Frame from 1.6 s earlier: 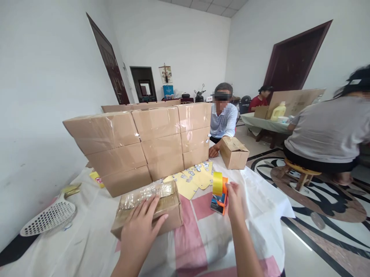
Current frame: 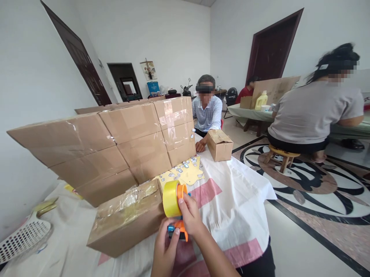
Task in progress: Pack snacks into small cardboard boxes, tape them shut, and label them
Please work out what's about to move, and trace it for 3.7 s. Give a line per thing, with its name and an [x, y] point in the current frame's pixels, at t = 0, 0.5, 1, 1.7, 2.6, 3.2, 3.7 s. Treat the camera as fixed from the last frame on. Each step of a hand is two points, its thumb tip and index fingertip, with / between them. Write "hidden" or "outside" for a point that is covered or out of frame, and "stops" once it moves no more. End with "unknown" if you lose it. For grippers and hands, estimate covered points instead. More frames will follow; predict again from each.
right hand: [180, 197]/[175, 204] [179, 197]/[175, 207] [178, 198]/[176, 207] [180, 198]/[178, 208] [181, 197]/[181, 208] stops

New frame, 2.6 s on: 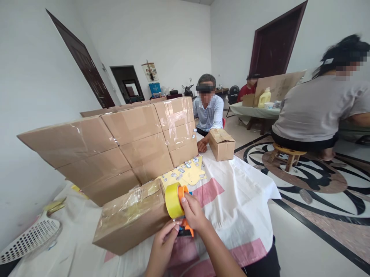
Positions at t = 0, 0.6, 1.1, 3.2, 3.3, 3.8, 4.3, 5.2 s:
orange and blue tape dispenser with yellow roll: [178, 209] [179, 207] [178, 207] [193, 217] [196, 213] [210, 204] [211, 210] [200, 216]
strip of clear tape: hidden hidden hidden [177, 261] [184, 254] [190, 246] [192, 245] outside
left hand: [179, 225]/[182, 222] [179, 222]/[183, 222] [181, 222]/[183, 221] [182, 260]/[175, 241] [187, 256]/[178, 242] [196, 258]/[187, 242] [201, 213]/[183, 184] [196, 215]/[184, 185]
right hand: [182, 197]/[183, 207] [183, 195]/[183, 206] [183, 196]/[183, 207] [206, 196]/[199, 200] [210, 193]/[205, 203] [222, 189]/[218, 200] unknown

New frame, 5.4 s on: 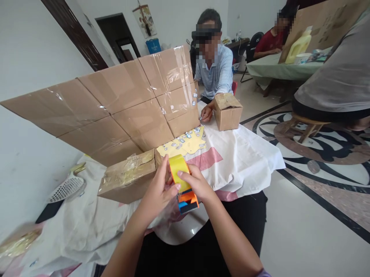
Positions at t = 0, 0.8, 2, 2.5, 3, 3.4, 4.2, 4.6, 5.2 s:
orange and blue tape dispenser with yellow roll: [183, 182] [189, 168] [182, 175] [204, 158] [191, 154] [186, 155] stops
strip of clear tape: [163, 216] [169, 189] [178, 209] [91, 234] [93, 214] [112, 212] [51, 187] [105, 179] [123, 169]
left hand: [181, 185]/[169, 157] [157, 206]/[164, 194] [173, 208]/[176, 211] [66, 243]/[71, 240] [78, 221]/[90, 213] [112, 217]/[127, 211] [87, 228]/[101, 222] [95, 201]/[101, 189] [116, 200]/[119, 186]
right hand: [176, 172]/[172, 175] [185, 156]/[184, 160] [187, 152]/[178, 160] [208, 144]/[203, 152] [177, 144]/[187, 138] [110, 206]/[108, 212] [43, 176]/[57, 177] [110, 167]/[117, 169] [123, 148]/[126, 132]

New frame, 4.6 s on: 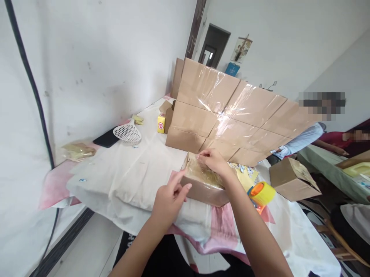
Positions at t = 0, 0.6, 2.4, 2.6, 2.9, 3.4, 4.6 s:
small cardboard box: [203, 181] [203, 179] [189, 182] [188, 181] [187, 180] [199, 177] [197, 172]
strip of clear tape: [193, 165] [204, 167] hidden hidden hidden hidden hidden
small white label with blue border: hidden hidden hidden hidden [235, 168] [244, 178] [226, 190]
left hand: [188, 184]/[187, 172] [192, 192]/[191, 178] [167, 193]/[161, 199] [168, 191]/[161, 197] [168, 191]/[161, 198] [184, 174]/[178, 159] [184, 170]/[183, 156]
right hand: [198, 157]/[198, 161] [212, 148]/[222, 138] [244, 170]/[239, 168] [239, 171]/[234, 168] [238, 170]/[236, 169] [244, 178]/[242, 176] [228, 191]/[228, 190]

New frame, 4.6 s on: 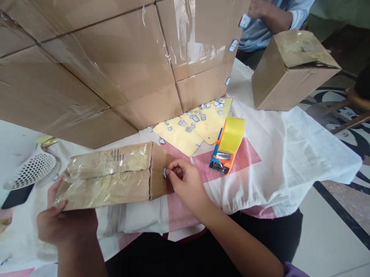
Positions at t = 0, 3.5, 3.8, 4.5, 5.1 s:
small cardboard box: [113, 176] [117, 172] [117, 171] [117, 171] [120, 174]
small white label with blue border: [165, 173] [166, 167] [172, 164] [165, 172] [166, 177]
right hand: [169, 172]/[168, 171] [169, 182]/[162, 178] [170, 181]/[169, 170] [171, 186]/[162, 180] [169, 185]/[164, 177]

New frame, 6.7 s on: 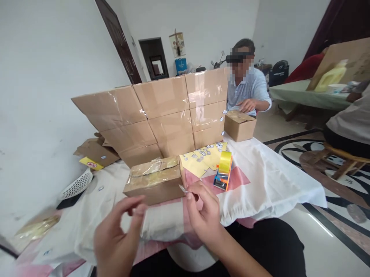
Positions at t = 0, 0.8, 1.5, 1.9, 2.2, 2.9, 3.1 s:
small white label with blue border: [184, 189] [181, 200] [183, 215] [181, 211] [183, 206] [186, 214] [189, 217]
left hand: [147, 206]/[147, 198] [172, 206]/[173, 201] [179, 212]/[181, 218] [175, 211]/[178, 220] [177, 213]/[182, 213] [181, 218]/[184, 224] [184, 220]/[184, 226]
right hand: [189, 195]/[186, 195] [182, 203]/[182, 203] [183, 212]/[189, 215] [186, 215]/[184, 215] [188, 214]/[184, 207] [193, 223]/[185, 217] [194, 224]/[188, 222]

